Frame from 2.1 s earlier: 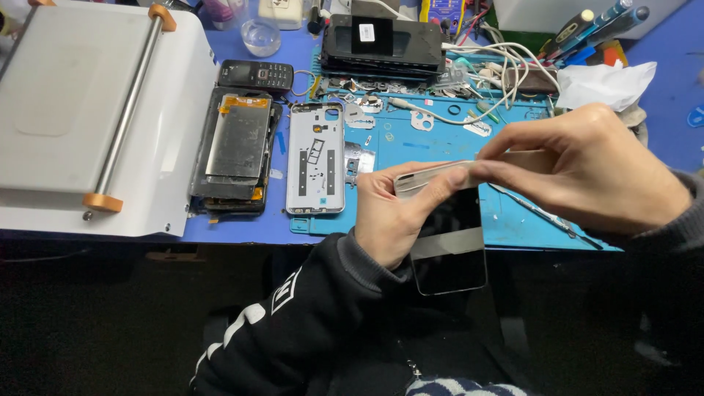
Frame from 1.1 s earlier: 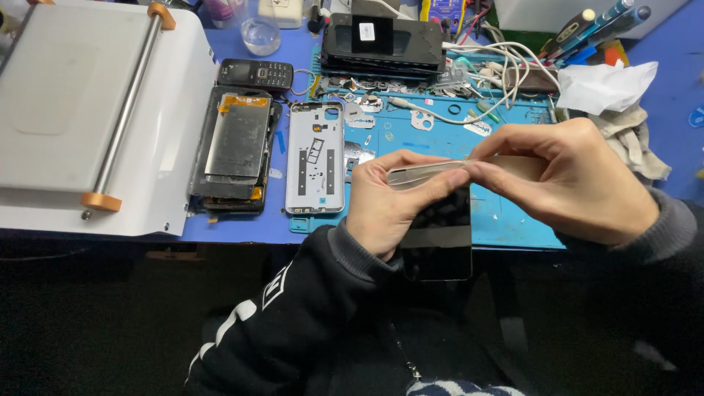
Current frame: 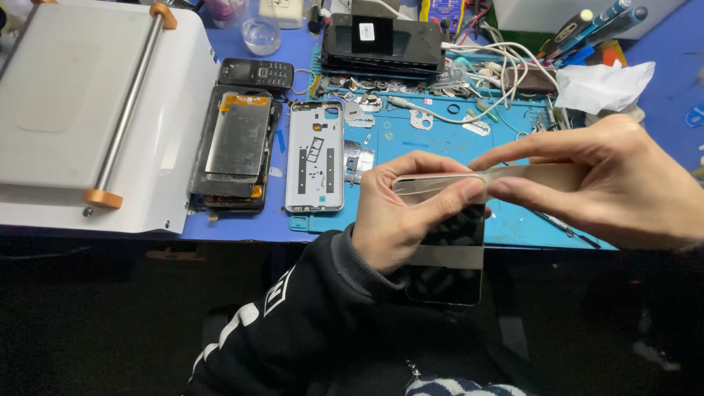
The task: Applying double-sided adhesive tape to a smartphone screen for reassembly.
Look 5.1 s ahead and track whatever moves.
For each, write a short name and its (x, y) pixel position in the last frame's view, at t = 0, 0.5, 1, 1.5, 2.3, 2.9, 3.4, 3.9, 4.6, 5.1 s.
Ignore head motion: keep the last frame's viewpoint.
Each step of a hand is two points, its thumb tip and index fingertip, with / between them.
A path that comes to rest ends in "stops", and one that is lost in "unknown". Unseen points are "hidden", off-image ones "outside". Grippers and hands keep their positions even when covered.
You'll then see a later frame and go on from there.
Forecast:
rose-gold Samsung smartphone: (447, 236) (445, 226) (445, 208) (446, 203) (463, 218) (467, 228) (432, 184) (441, 150) (427, 165) (436, 174)
roll of masking tape: (539, 177) (520, 169) (540, 188) (587, 148) (514, 175) (516, 168) (508, 222) (502, 207) (500, 203) (567, 197)
left hand: (469, 189)/(470, 178) (482, 182)/(475, 167) (491, 200)/(487, 175) (429, 130)/(441, 137) (466, 157)/(449, 166) (473, 166)/(453, 179) (393, 110)/(394, 121) (449, 176)/(445, 95) (461, 198)/(462, 189) (447, 187)/(427, 109)
right hand: (500, 189)/(485, 168) (499, 175)/(489, 160) (504, 178)/(506, 172) (524, 155)/(600, 89) (481, 178)/(489, 121) (491, 172)/(486, 122) (475, 238)/(475, 179) (461, 237)/(498, 146) (479, 217)/(496, 148) (554, 165)/(554, 163)

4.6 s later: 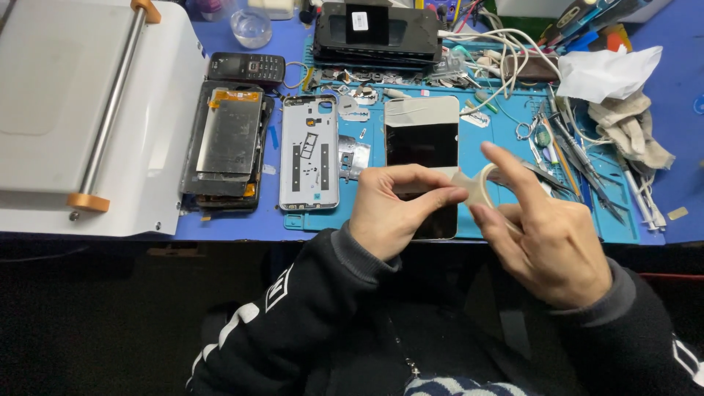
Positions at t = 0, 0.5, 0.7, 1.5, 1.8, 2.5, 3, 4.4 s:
rose-gold Samsung smartphone: (422, 162) (432, 171) (432, 151) (441, 159) (437, 156) (440, 159) (442, 158) (444, 149)
roll of masking tape: (497, 200) (566, 192) (535, 218) (514, 224) (526, 220) (520, 218) (518, 216) (552, 203)
left hand: (457, 195)/(458, 186) (443, 184)/(421, 105) (438, 163)/(374, 91) (471, 202)/(440, 119) (446, 176)/(433, 128) (464, 199)/(432, 126) (461, 205)/(423, 118) (455, 215)/(424, 125)
right hand: (476, 214)/(493, 144) (553, 159)/(553, 157) (534, 191)/(527, 203) (469, 217)/(474, 222) (471, 200)/(499, 217) (470, 213)/(494, 224) (466, 220)/(498, 227) (491, 219)/(512, 222)

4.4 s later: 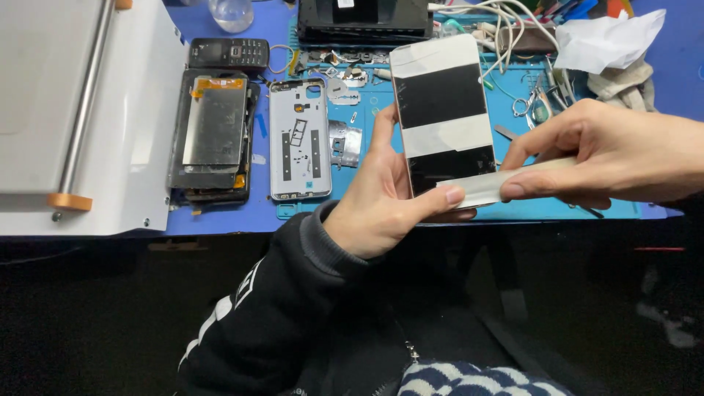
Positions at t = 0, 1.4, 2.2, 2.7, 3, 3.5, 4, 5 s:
rose-gold Samsung smartphone: (443, 124) (429, 122) (455, 123) (459, 124) (452, 131) (425, 116) (422, 120) (416, 119)
roll of masking tape: (556, 176) (531, 183) (527, 197) (518, 200) (526, 211) (545, 156) (538, 146) (539, 142)
left hand: (456, 191)/(422, 100) (465, 186)/(435, 110) (468, 209)/(451, 100) (481, 231)/(461, 109) (471, 233)/(460, 118) (453, 211)/(458, 118) (446, 208)/(459, 118) (439, 177)/(459, 136)
right hand: (493, 195)/(514, 197) (491, 191)/(492, 200) (498, 211)/(483, 198) (510, 222)/(474, 196) (507, 236)/(480, 213) (499, 184)/(508, 179) (487, 173)/(496, 171) (492, 161)/(483, 151)

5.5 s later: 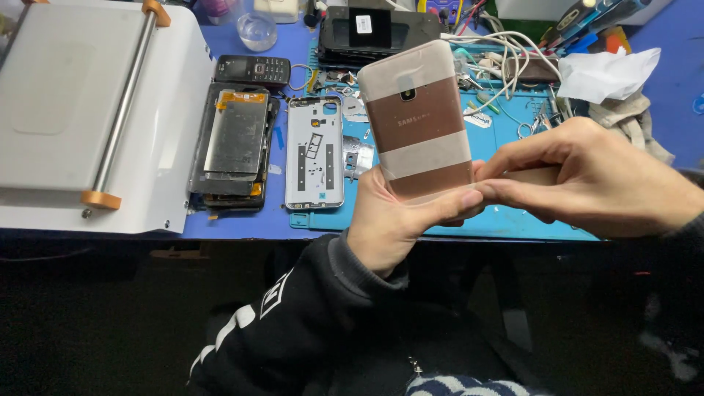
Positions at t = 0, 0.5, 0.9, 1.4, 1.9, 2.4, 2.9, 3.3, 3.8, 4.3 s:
rose-gold Samsung smartphone: (419, 132) (427, 125) (432, 134) (457, 150) (439, 158) (427, 155) (425, 157) (423, 161) (416, 153) (425, 148)
roll of masking tape: (530, 179) (536, 177) (536, 194) (528, 209) (523, 226) (567, 170) (553, 163) (542, 163) (538, 183) (521, 211)
left hand: (472, 196)/(473, 167) (470, 208)/(470, 153) (470, 220)/(474, 142) (483, 234)/(439, 113) (475, 244)/(464, 155) (463, 235)/(473, 152) (457, 242)/(470, 149) (451, 246)/(470, 151) (467, 221)/(472, 145) (475, 223)/(446, 156)
right hand: (486, 196)/(477, 187) (502, 182)/(488, 178) (504, 201)/(493, 198) (492, 221)/(485, 206) (499, 247)/(476, 225) (532, 197)/(530, 192) (511, 189)/(514, 176) (496, 191)/(492, 178) (497, 198)/(494, 187) (482, 211)/(478, 219)

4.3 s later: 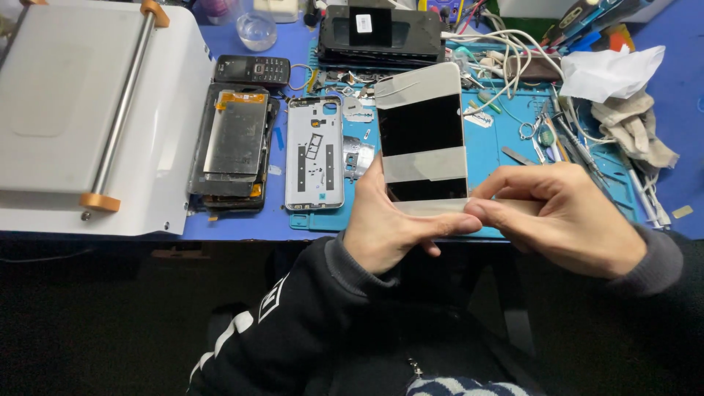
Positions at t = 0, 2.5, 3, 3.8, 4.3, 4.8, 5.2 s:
rose-gold Samsung smartphone: (422, 146) (404, 159) (405, 159) (396, 146) (382, 153) (414, 156) (408, 158)
left hand: (472, 220)/(443, 154) (455, 195)/(447, 163) (454, 192)/(447, 162) (448, 168)/(443, 160) (450, 176)/(442, 172) (447, 177)/(449, 153) (409, 155)/(434, 141)

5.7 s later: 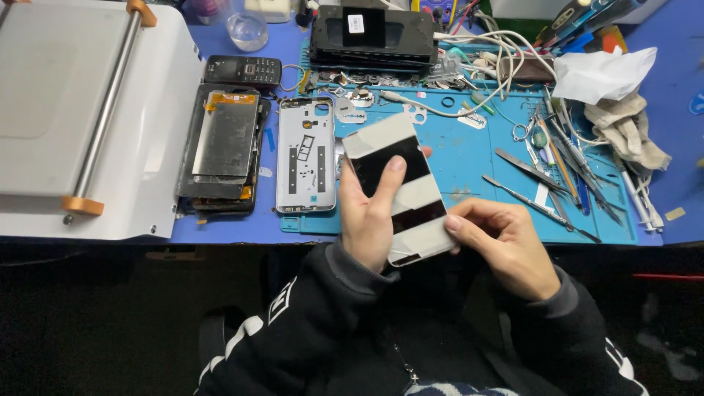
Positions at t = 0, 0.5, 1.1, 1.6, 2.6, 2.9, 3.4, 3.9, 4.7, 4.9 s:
rose-gold Samsung smartphone: (400, 189) (401, 191) (405, 187) (397, 179) (409, 197) (380, 182) (435, 220) (429, 220) (426, 215) (411, 207)
left hand: (400, 160)/(394, 135) (401, 164)/(386, 136) (402, 161)/(378, 127) (393, 154)/(364, 122) (406, 169)/(373, 130) (372, 153)/(346, 120) (432, 190)/(412, 155) (429, 191)/(412, 155) (430, 188)/(413, 151) (413, 177)/(395, 143)
right hand: (452, 224)/(442, 227) (448, 194)/(437, 214) (443, 182)/(435, 207) (441, 190)/(435, 208) (443, 190)/(445, 215) (444, 214)/(428, 198) (456, 152)/(447, 186) (453, 162)/(449, 190) (453, 169)/(452, 194) (447, 169)/(445, 191)

